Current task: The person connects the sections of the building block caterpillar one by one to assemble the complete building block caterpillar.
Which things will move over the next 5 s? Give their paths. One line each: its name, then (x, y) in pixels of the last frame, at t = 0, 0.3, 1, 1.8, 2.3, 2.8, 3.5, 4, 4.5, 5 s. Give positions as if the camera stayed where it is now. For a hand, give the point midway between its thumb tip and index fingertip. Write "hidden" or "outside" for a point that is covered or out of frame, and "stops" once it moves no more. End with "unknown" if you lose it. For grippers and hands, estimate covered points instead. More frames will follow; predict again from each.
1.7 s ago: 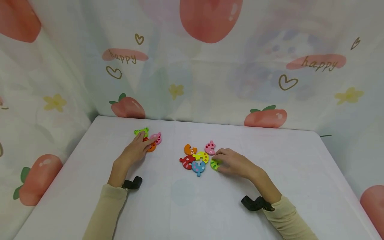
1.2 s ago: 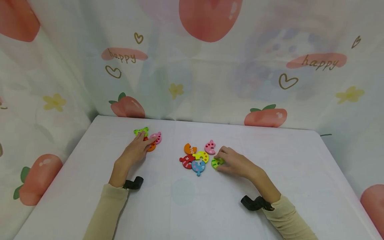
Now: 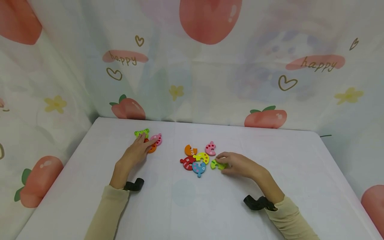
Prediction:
green caterpillar body segment: (217, 164) (218, 164) (218, 163) (211, 149) (181, 134) (164, 131) (160, 132) stops
right hand: (225, 167) (225, 167) (224, 165) (217, 151) (187, 136) (169, 133) (166, 134) stops

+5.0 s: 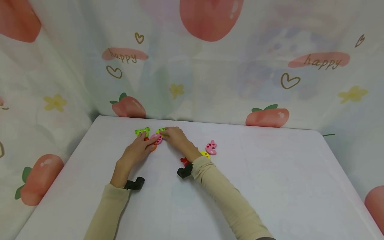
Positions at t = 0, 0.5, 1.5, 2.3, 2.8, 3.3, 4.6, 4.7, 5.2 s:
blue caterpillar segment: hidden hidden (198, 168) (197, 169) (201, 173) (205, 176) (205, 175) (205, 175) (183, 166)
right hand: (168, 135) (172, 136) (204, 169) (204, 173) (208, 180) (209, 180) (209, 180) (208, 180) (187, 167)

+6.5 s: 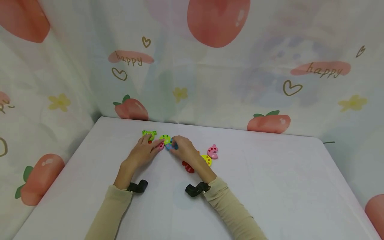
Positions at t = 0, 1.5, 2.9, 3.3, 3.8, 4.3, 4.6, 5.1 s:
yellow caterpillar segment: (206, 160) (206, 160) (206, 160) (206, 160) (207, 162) (216, 175) (216, 176) (200, 162)
right hand: (178, 147) (177, 150) (189, 142) (200, 139) (218, 167) (225, 183) (223, 184) (203, 163)

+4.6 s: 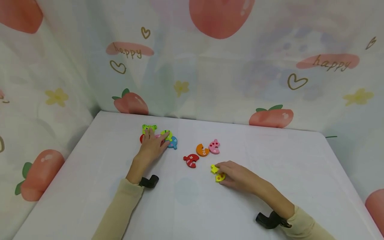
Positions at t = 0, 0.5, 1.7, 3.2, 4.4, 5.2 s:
yellow caterpillar segment: (218, 173) (202, 159) (174, 147) (174, 149) (177, 149) (177, 149)
right hand: (225, 180) (205, 159) (180, 147) (184, 152) (192, 151) (199, 163)

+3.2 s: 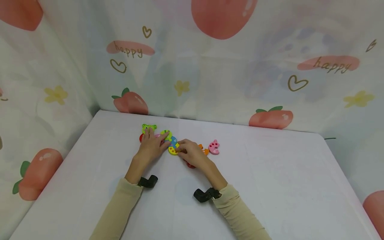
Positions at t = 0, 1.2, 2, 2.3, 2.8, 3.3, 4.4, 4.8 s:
red caterpillar segment: (191, 165) (191, 165) (192, 159) (193, 158) (194, 158) (195, 158) (184, 144) (184, 144)
right hand: (183, 153) (192, 151) (198, 163) (201, 160) (203, 163) (200, 159) (188, 145) (188, 145)

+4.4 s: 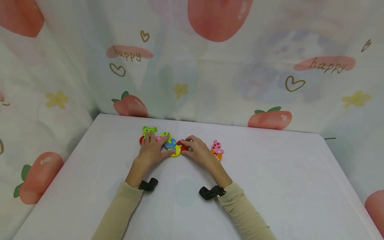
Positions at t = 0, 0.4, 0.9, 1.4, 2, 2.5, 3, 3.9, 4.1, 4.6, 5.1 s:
right hand: (188, 147) (187, 147) (187, 148) (188, 148) (189, 148) (192, 148) (196, 147) (223, 145) (225, 147) (225, 149) (229, 147)

